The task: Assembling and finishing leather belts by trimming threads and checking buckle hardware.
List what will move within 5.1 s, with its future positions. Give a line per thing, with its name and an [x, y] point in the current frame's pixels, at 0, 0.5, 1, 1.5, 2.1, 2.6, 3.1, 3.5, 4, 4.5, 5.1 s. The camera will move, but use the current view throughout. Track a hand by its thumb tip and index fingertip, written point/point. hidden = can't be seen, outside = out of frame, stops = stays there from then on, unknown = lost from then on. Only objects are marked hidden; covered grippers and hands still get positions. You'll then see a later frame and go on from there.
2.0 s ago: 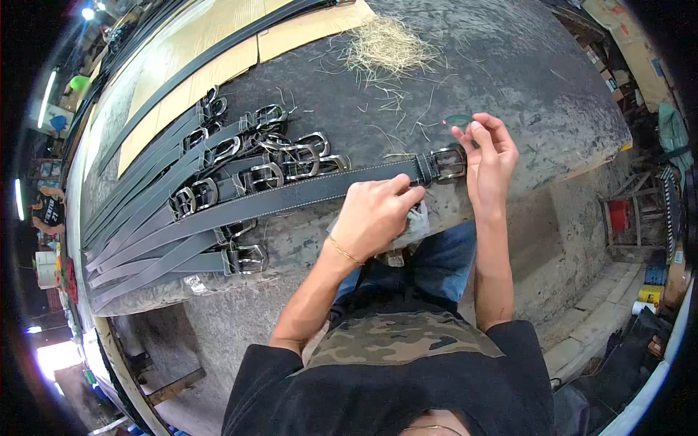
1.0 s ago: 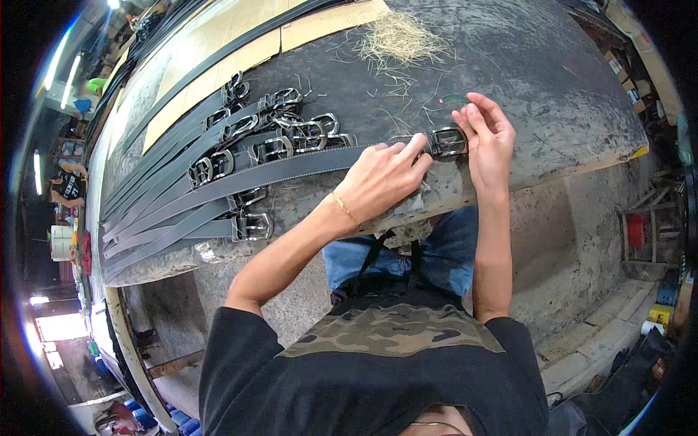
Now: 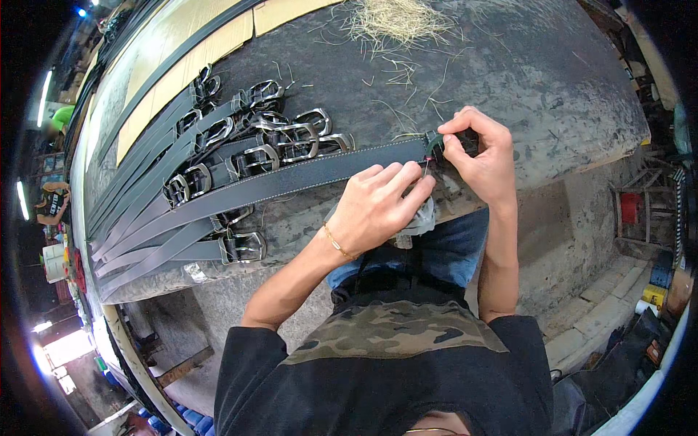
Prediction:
black leather belt with metal buckle: [278, 183] [276, 182] [249, 194] [249, 194] [271, 184] [291, 178] [293, 175] [310, 174] [306, 175] stops
curved green smouldering incense coil piece: [433, 145] [433, 144] [464, 96] [475, 92] [482, 93] [475, 97] [484, 89] [605, 175] [599, 170] [591, 161] [612, 166]
grey cloth rag: [421, 218] [422, 219] [354, 155] [387, 224] [433, 184] [417, 182] [426, 183] [419, 184] stops
left hand: [413, 200]/[422, 184] [411, 200]/[422, 184] [318, 128]/[288, 116] [393, 205]/[391, 202] [435, 172]/[430, 157] [411, 164]/[412, 155] [432, 163]/[417, 168] [432, 170]/[414, 174] unknown
right hand: [448, 139]/[446, 132] [447, 137]/[445, 131] [480, 107]/[478, 95] [493, 104]/[490, 89] [498, 106]/[496, 90] [492, 110]/[490, 95] [498, 110]/[500, 95] [592, 190]/[601, 184] [592, 179]/[595, 174] [595, 175]/[597, 174] [616, 187]/[614, 172]

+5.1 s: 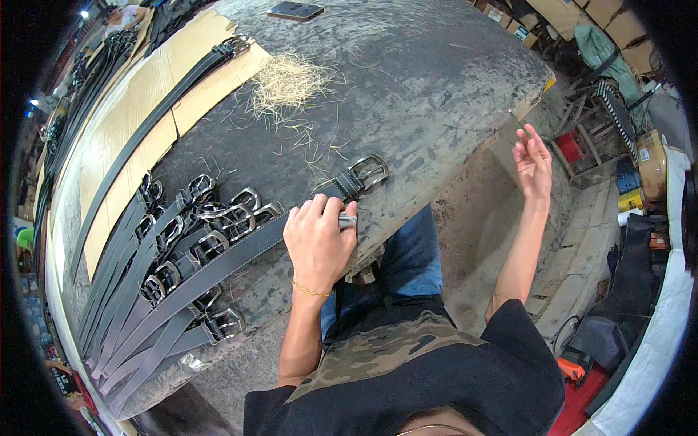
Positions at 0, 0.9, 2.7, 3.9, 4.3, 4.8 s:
black leather belt with metal buckle: [249, 247] [250, 246] [247, 249] [249, 246] [237, 256] [223, 260]
curved green smouldering incense coil piece: [519, 122] [513, 128] [496, 123] stops
grey cloth rag: [347, 220] [347, 221] [348, 222] [348, 222] [371, 269] [371, 267]
left hand: [353, 206]/[339, 215] [355, 207]/[339, 215] [354, 208]/[340, 215] [355, 208]/[341, 215] [382, 251]/[369, 255] [379, 248]/[364, 254]
right hand: [531, 137]/[524, 126] [524, 129]/[516, 124] [489, 115]/[485, 110] [486, 111]/[487, 105] [390, 184]/[383, 164] [368, 170]/[371, 164]

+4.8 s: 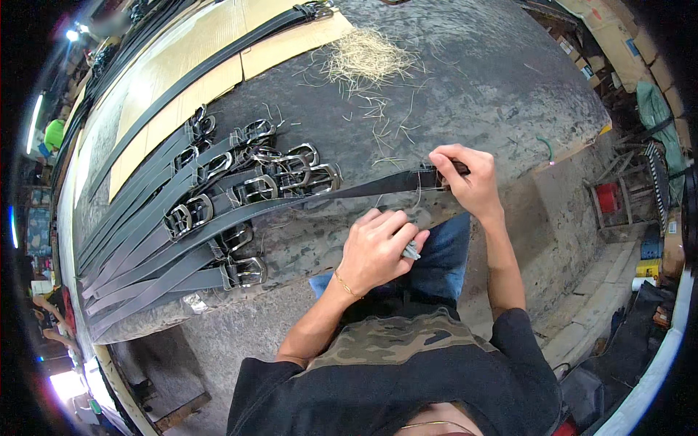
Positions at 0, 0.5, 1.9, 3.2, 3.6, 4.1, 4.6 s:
black leather belt with metal buckle: [273, 204] [266, 204] [281, 184] [250, 213] [273, 222] stops
grey cloth rag: [411, 252] [389, 224] [280, 268] [160, 289] [336, 293] [458, 271] [407, 249]
left hand: [424, 236]/[409, 238] [402, 182]/[394, 169] [247, 237]/[235, 224] [141, 245]/[132, 246] [366, 293]/[327, 286] [460, 252]/[479, 212] [420, 213]/[425, 197]
right hand: [434, 159]/[436, 154] [423, 162]/[428, 155] [532, 125]/[524, 120] [474, 128]/[486, 122] [472, 173]/[470, 168] [483, 242]/[428, 201] [482, 240]/[409, 201]

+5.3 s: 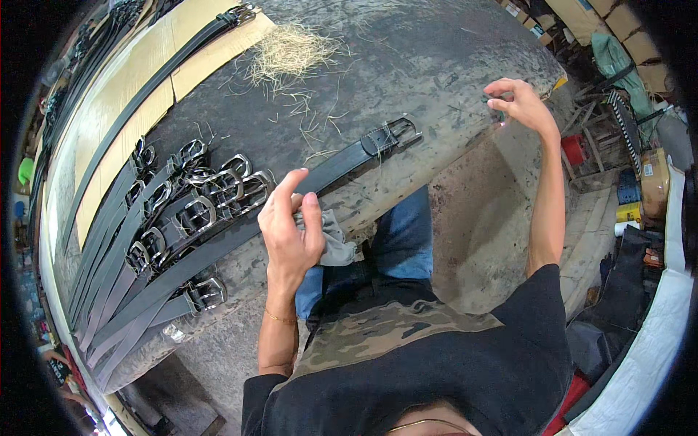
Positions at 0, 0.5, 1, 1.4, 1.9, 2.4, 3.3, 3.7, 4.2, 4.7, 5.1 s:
black leather belt with metal buckle: [242, 231] [242, 231] [242, 231] [242, 231] [242, 231] [241, 227] [263, 247] [263, 250] [262, 249] stops
curved green smouldering incense coil piece: [503, 111] [506, 113] [535, 108] [527, 115] [515, 119] [462, 90] [398, 122] [397, 126] [396, 127] [403, 114] [400, 110]
grey cloth rag: [336, 242] [336, 244] [337, 245] [337, 248] [341, 251] [360, 233] [386, 190] [387, 190] [388, 190] [375, 201] [376, 197]
left hand: [308, 197]/[301, 172] [314, 192]/[310, 173] [324, 196]/[322, 183] [320, 193]/[320, 184] [337, 184]/[334, 176] [393, 154]/[375, 135] [390, 165]/[388, 157] [390, 166]/[388, 157] [390, 167]/[388, 158] [373, 177]/[375, 161] [372, 173]/[373, 157]
right hand: [493, 102]/[491, 93] [496, 102]/[498, 98] [539, 111]/[536, 99] [523, 125]/[518, 118] [515, 129]/[512, 121] [471, 103]/[466, 94] [411, 121]/[410, 116] [411, 125]/[411, 120] [410, 125]/[410, 121] [417, 114]/[418, 108] [414, 112]/[413, 106]

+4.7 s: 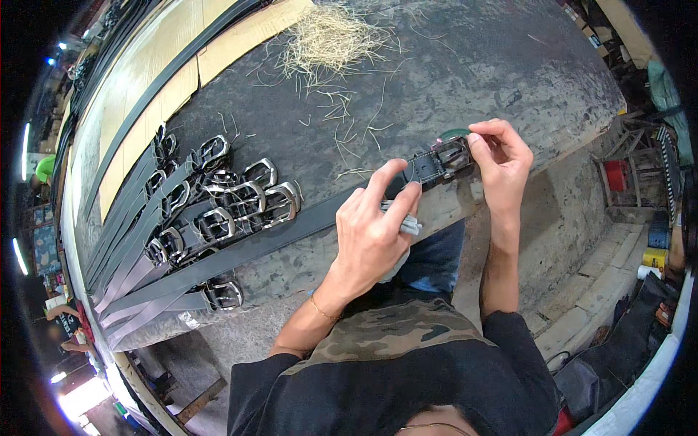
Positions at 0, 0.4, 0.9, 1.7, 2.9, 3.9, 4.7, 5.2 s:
black leather belt with metal buckle: [286, 232] [282, 237] [282, 235] [282, 235] [281, 236] [281, 238] [273, 247] [268, 254]
curved green smouldering incense coil piece: [454, 133] [450, 128] [426, 146] [425, 149] [433, 161] [430, 166] [429, 163] [452, 127]
grey cloth rag: [407, 231] [409, 226] [407, 226] [408, 229] [406, 241] [414, 244] [398, 244] [385, 244]
left hand: [410, 202]/[414, 187] [408, 198]/[413, 181] [405, 195]/[406, 179] [405, 200]/[410, 182] [409, 211]/[411, 204] [418, 216]/[418, 207] unknown
right hand: [470, 136]/[471, 129] [466, 133]/[467, 127] [444, 147]/[444, 140] [441, 150]/[442, 144] [449, 155]/[451, 151] [444, 161]/[449, 158] [441, 159]/[446, 156] [467, 130]/[469, 125]

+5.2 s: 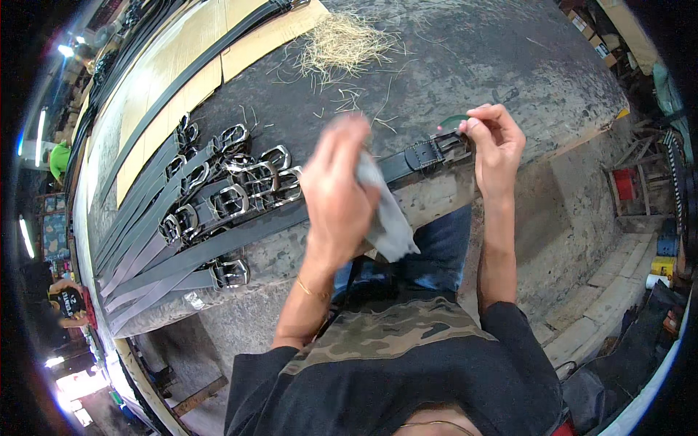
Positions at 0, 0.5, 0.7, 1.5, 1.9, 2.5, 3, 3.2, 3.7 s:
curved green smouldering incense coil piece: [453, 119] [465, 111] [466, 111] [482, 107] [481, 108] [481, 109] [482, 110] [472, 117] [448, 152]
grey cloth rag: [387, 218] [409, 226] [410, 227] [419, 194] [348, 204] stops
left hand: [360, 151]/[368, 127] [408, 186]/[417, 160] [410, 191]/[423, 170] [420, 185]/[423, 158] [409, 192]/[428, 170] [414, 180]/[419, 168] stops
right hand: [467, 122]/[468, 117] [479, 117]/[480, 112] [480, 117]/[480, 113] [497, 115]/[495, 109] [496, 116]/[495, 109] [495, 117]/[494, 110] [497, 117]/[496, 111] [488, 125]/[489, 121] [462, 153]/[467, 151]

